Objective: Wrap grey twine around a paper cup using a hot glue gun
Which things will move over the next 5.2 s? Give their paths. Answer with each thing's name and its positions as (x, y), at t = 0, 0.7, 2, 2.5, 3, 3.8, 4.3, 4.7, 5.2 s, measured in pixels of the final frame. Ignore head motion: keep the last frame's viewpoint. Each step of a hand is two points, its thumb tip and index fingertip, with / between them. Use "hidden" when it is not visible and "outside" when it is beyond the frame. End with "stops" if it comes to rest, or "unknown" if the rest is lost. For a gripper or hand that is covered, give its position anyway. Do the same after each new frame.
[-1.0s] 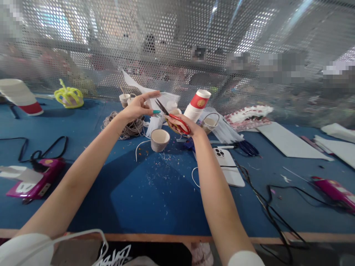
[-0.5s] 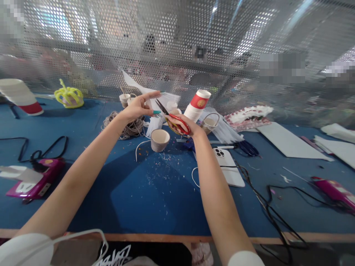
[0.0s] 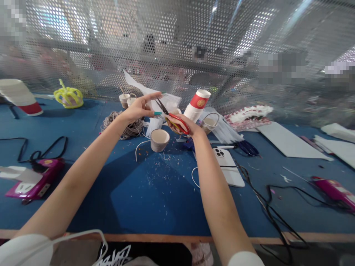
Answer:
red-handled scissors: (173, 118) (173, 119) (185, 123) (184, 121) (185, 119) (187, 118) stops
sheer white mesh fabric: (156, 100) (156, 100) (162, 109) (161, 109) (163, 105) (161, 104) (164, 101) stops
left hand: (156, 116)/(162, 93) (156, 116)/(162, 93) (164, 119)/(168, 102) (164, 115)/(167, 99) (164, 105)/(165, 98) (162, 114)/(166, 94) (164, 117)/(167, 92) stops
right hand: (162, 116)/(169, 124) (162, 116)/(170, 124) (175, 120)/(180, 131) (176, 116)/(179, 129) (177, 117)/(181, 127) (175, 116)/(182, 127) unknown

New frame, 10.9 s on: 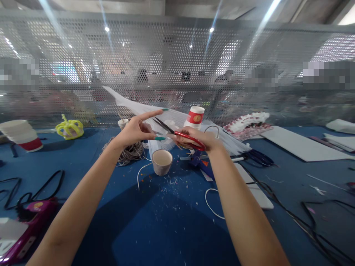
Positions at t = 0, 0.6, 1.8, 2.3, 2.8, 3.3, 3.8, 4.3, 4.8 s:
left hand: (160, 138)/(163, 111) (160, 139)/(163, 112) (159, 138)/(162, 112) (159, 131)/(163, 112) stops
right hand: (169, 136)/(177, 144) (171, 132)/(176, 143) (168, 135)/(176, 143) (171, 129)/(177, 141) (176, 128)/(175, 138) (174, 130)/(167, 128) (173, 129)/(166, 132) (170, 129)/(172, 139) (166, 133)/(174, 142)

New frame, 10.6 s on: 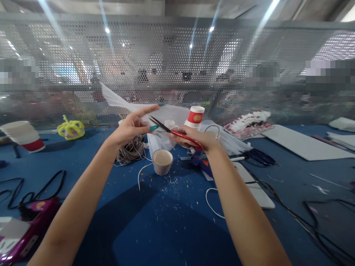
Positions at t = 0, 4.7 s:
left hand: (158, 130)/(162, 105) (149, 121)/(143, 104)

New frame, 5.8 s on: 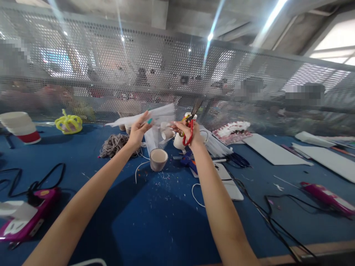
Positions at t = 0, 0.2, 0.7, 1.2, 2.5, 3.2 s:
red-handled scissors: (191, 122) (190, 122) (188, 123) (194, 130) (183, 137) (181, 137)
left hand: (150, 122)/(148, 111) (149, 122)/(141, 106) (149, 118)/(145, 113) (149, 121)/(146, 112) (159, 135)/(161, 119) (158, 137)/(161, 120)
right hand: (171, 120)/(183, 125) (170, 122)/(181, 126) (168, 123)/(181, 127) (178, 133)/(188, 138) (169, 142)/(181, 145) (168, 141)/(178, 145)

